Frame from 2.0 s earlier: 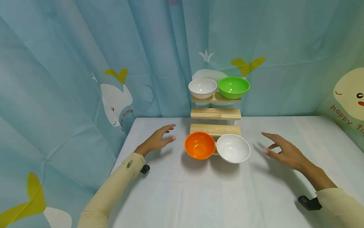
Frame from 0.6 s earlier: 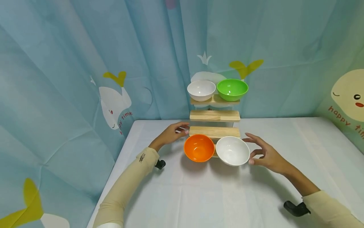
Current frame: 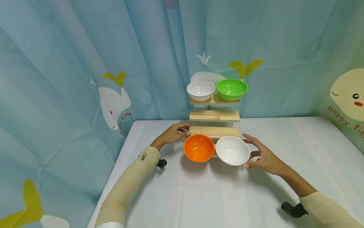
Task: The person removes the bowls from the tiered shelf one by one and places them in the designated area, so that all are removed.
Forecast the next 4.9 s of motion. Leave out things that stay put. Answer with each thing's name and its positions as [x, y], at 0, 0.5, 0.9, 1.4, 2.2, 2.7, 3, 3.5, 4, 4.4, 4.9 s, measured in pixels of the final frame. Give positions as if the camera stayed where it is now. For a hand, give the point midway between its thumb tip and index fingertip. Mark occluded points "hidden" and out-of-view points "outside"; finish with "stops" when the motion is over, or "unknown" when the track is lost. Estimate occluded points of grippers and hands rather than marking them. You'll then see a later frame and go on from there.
white bowl: [233, 151] [233, 151] [233, 151] [233, 151] [234, 151] [235, 150] [238, 150] [238, 148] [235, 149] [232, 150] [225, 157]
right hand: [250, 150] [246, 151] [245, 151] [245, 151] [245, 151] [247, 151] [249, 150] [250, 148] [247, 148] [244, 150] [238, 156]

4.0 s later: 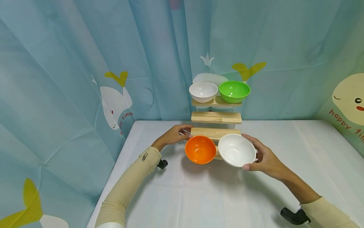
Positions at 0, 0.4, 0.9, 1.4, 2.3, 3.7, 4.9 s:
white bowl: [237, 151] [234, 152] [227, 159] [222, 168] [209, 184] [192, 188] [179, 186]
right hand: [250, 151] [246, 152] [240, 159] [235, 167] [222, 181] [204, 185] [191, 183]

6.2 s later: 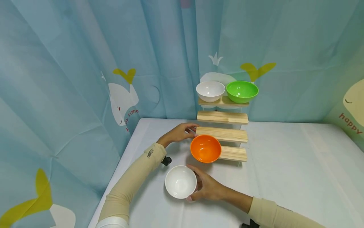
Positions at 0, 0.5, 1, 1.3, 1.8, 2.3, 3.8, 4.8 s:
right hand: [194, 180] [197, 181] [206, 183] [213, 182] [229, 161] [229, 151] [216, 149] [216, 150]

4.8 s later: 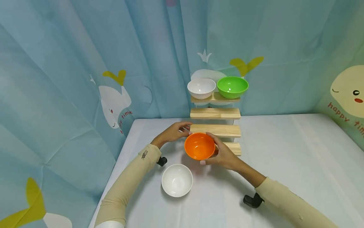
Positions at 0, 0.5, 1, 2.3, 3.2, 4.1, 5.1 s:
orange bowl: [200, 146] [199, 147] [202, 144] [211, 149] [215, 159] [213, 168] [212, 174]
right hand: [210, 147] [209, 147] [212, 145] [223, 149] [227, 159] [225, 166] [224, 173]

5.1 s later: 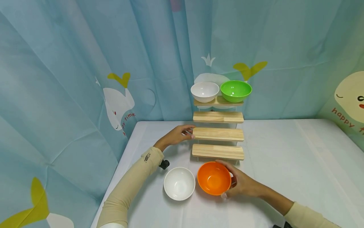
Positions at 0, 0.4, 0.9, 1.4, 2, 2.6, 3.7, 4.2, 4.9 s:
right hand: [226, 177] [225, 179] [226, 180] [226, 181] [225, 181] [227, 180] [244, 150] [257, 121] [262, 93]

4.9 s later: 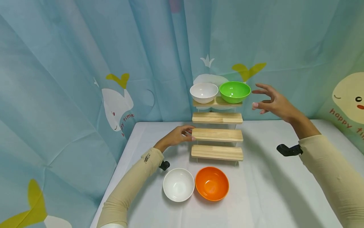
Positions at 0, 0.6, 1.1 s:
right hand: [261, 94] [253, 85] [249, 85]

